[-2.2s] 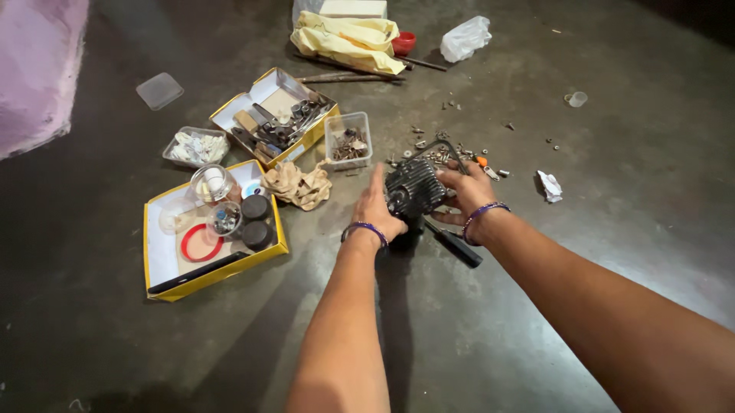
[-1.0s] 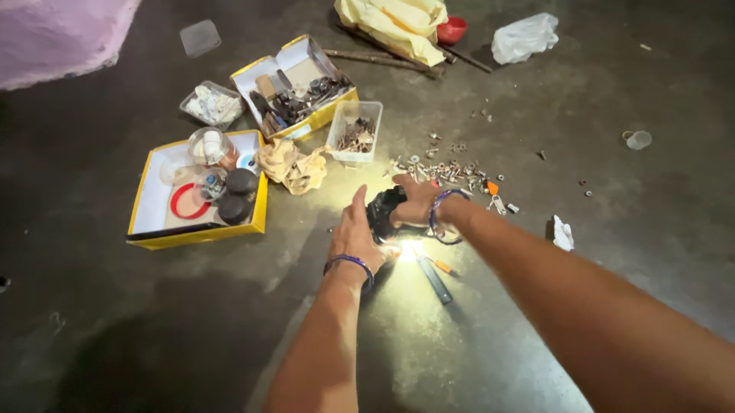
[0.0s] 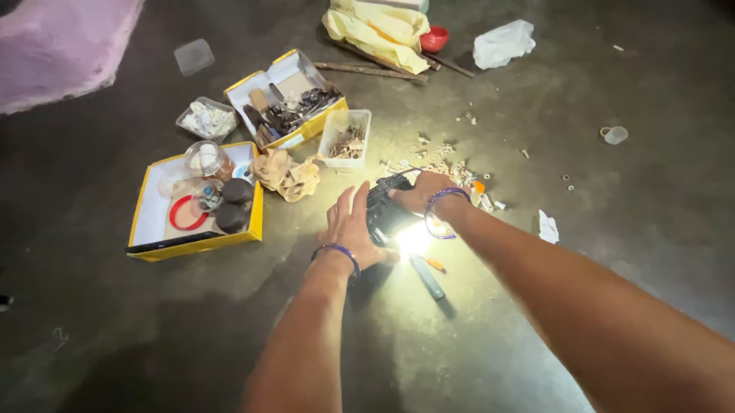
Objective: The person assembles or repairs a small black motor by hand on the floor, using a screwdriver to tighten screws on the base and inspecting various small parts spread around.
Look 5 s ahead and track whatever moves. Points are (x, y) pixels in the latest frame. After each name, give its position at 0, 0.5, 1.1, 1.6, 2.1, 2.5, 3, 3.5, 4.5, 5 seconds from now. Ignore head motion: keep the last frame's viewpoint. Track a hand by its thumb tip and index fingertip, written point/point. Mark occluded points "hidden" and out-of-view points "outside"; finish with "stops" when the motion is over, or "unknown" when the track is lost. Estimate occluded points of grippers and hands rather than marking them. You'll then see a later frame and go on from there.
black ribbed motor-like work lamp: (388, 210) (384, 209) (364, 206) (351, 218) (354, 222) (353, 224) (358, 226) (322, 243) (192, 328) (206, 323)
left hand: (394, 257)/(362, 180) (398, 221)/(366, 141) (370, 214)/(333, 155) (360, 213)/(309, 152) (361, 217)/(313, 152) (361, 220)/(317, 155) (365, 223)/(320, 154) (329, 244)/(293, 168) (181, 364)/(186, 272) (199, 365)/(204, 293)
right hand: (392, 195)/(420, 195) (402, 149)/(402, 141) (390, 220)/(389, 213) (370, 258)/(377, 220) (364, 260)/(377, 219) (364, 263)/(377, 222) (361, 274)/(385, 223) (337, 292)/(352, 237) (239, 299)/(231, 287) (222, 301)/(230, 292)

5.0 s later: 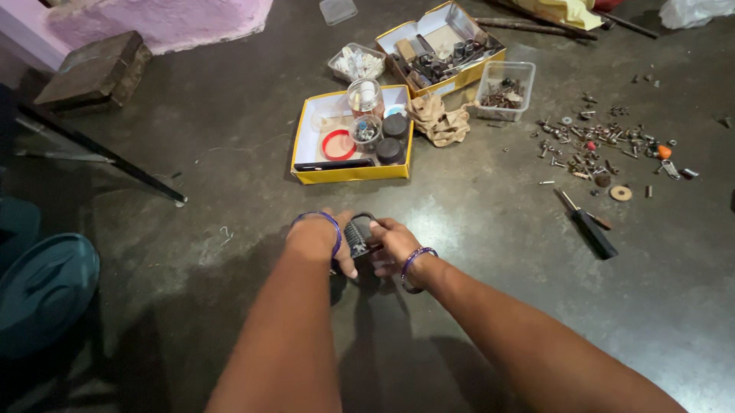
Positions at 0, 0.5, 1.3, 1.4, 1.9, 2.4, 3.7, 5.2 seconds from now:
black ribbed motor-like work lamp: (354, 243) (349, 257) (204, 370) (201, 381) (266, 343) hidden hidden hidden
black-handled screwdriver: (589, 228) (589, 228) (589, 228) (589, 228) (589, 228) (589, 228) (581, 207) (479, 212)
left hand: (351, 274)/(352, 218) (341, 276)/(337, 239) (262, 347)/(247, 340) (255, 363)/(237, 359) (252, 362)/(240, 351) (279, 316)/(278, 300) (555, 204)/(570, 194) (458, 205)/(466, 194)
right hand: (371, 225)/(371, 223) (360, 258)/(360, 238) (281, 371)/(281, 353) (282, 383)/(282, 368) (283, 356)/(264, 334) (299, 319)/(290, 277) (569, 242)/(578, 210) (460, 221)/(482, 189)

